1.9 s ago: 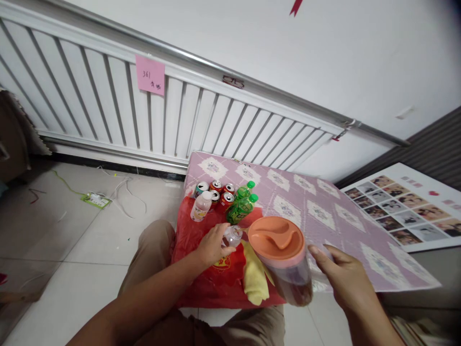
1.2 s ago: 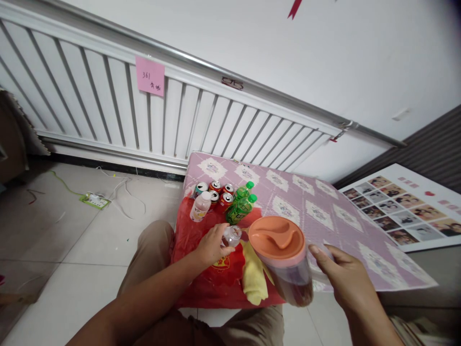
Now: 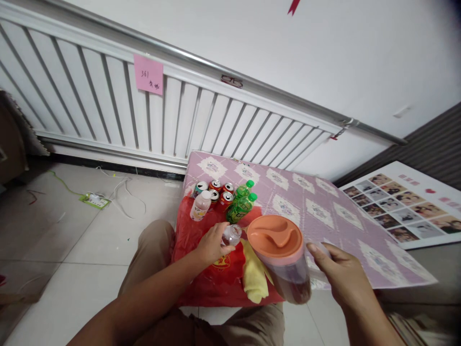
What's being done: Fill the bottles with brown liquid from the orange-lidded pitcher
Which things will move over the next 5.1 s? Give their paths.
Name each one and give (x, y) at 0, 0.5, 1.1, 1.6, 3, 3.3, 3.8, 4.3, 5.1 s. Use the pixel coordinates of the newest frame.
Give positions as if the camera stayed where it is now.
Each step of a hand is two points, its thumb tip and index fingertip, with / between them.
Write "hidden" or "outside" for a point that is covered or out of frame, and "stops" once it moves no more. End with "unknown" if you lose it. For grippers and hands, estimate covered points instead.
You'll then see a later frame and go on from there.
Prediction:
right hand: (307, 242)/(321, 262) (306, 242)/(316, 260) (306, 242)/(316, 261) (303, 242)/(309, 256) (300, 242)/(307, 257) (299, 241)/(307, 257) (297, 242)/(303, 255) (295, 242)/(303, 258) (294, 243)/(306, 261)

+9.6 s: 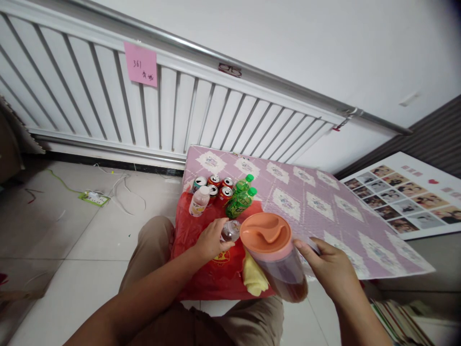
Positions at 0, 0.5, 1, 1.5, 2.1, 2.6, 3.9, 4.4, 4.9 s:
orange-lidded pitcher: (275, 256) (275, 255) (275, 255) (275, 256) (274, 254) (276, 255) (281, 255) (284, 248) (291, 222)
right hand: (292, 241)/(300, 255) (292, 240)/(302, 256) (293, 239)/(305, 257) (291, 239)/(303, 256) (293, 239)/(302, 255) (296, 239)/(311, 257) (302, 240)/(312, 254) (321, 235)/(326, 256) (335, 229)/(327, 245)

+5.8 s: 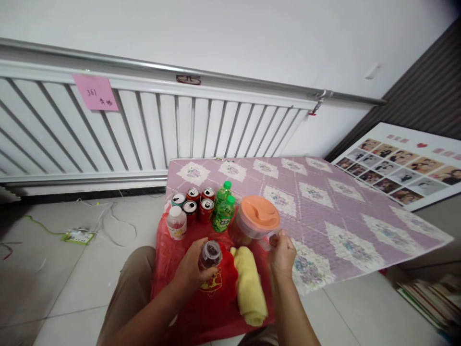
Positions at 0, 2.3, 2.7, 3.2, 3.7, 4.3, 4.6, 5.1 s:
white bottle cap: hidden hidden (226, 257) (213, 245) stops

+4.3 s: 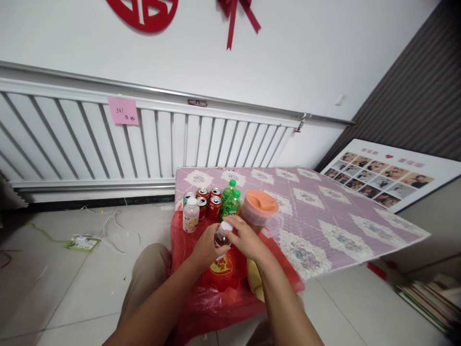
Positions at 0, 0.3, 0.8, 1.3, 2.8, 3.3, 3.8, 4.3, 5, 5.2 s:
yellow cloth: (254, 275) (254, 275) (254, 275) (254, 275) (254, 275) (252, 262) (261, 267) (261, 273) (247, 284) (245, 290)
left hand: (227, 247)/(222, 227) (226, 247)/(222, 227) (225, 246)/(223, 226) (224, 246)/(223, 226) (226, 246)/(222, 226) (225, 246)/(219, 226) (225, 247)/(219, 226) (226, 245)/(218, 222) (248, 285)/(238, 256) (246, 287)/(239, 260)
right hand: (226, 230)/(220, 220) (224, 231)/(224, 222) (220, 229)/(227, 215) (220, 230)/(229, 217) (231, 234)/(236, 222) (247, 259)/(259, 245) (263, 263)/(271, 251) (270, 264)/(270, 249) (250, 279)/(253, 255) (247, 282)/(254, 257)

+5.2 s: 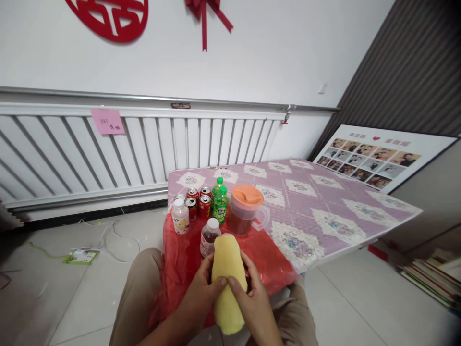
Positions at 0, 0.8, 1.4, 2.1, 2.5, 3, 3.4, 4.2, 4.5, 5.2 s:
yellow cloth: (229, 282) (245, 256) (205, 219) (215, 249) (231, 241) (222, 260) (216, 255) (221, 242) (211, 249) (221, 232)
left hand: (227, 278)/(224, 254) (207, 250)/(198, 222) (214, 243)/(213, 225) (214, 242)/(212, 222) (214, 245)/(211, 222) (214, 244)/(210, 222) (213, 245)/(210, 221) (209, 243)/(206, 221) (209, 242)/(211, 222) (212, 241)/(207, 222)
right hand: (231, 274)/(240, 249) (247, 245)/(251, 234) (215, 226)/(205, 216) (228, 258)/(216, 245) (234, 233)/(239, 215) (228, 265)/(219, 242) (222, 267)/(213, 246) (221, 244)/(219, 226) (218, 266)/(208, 240) (224, 236)/(221, 219)

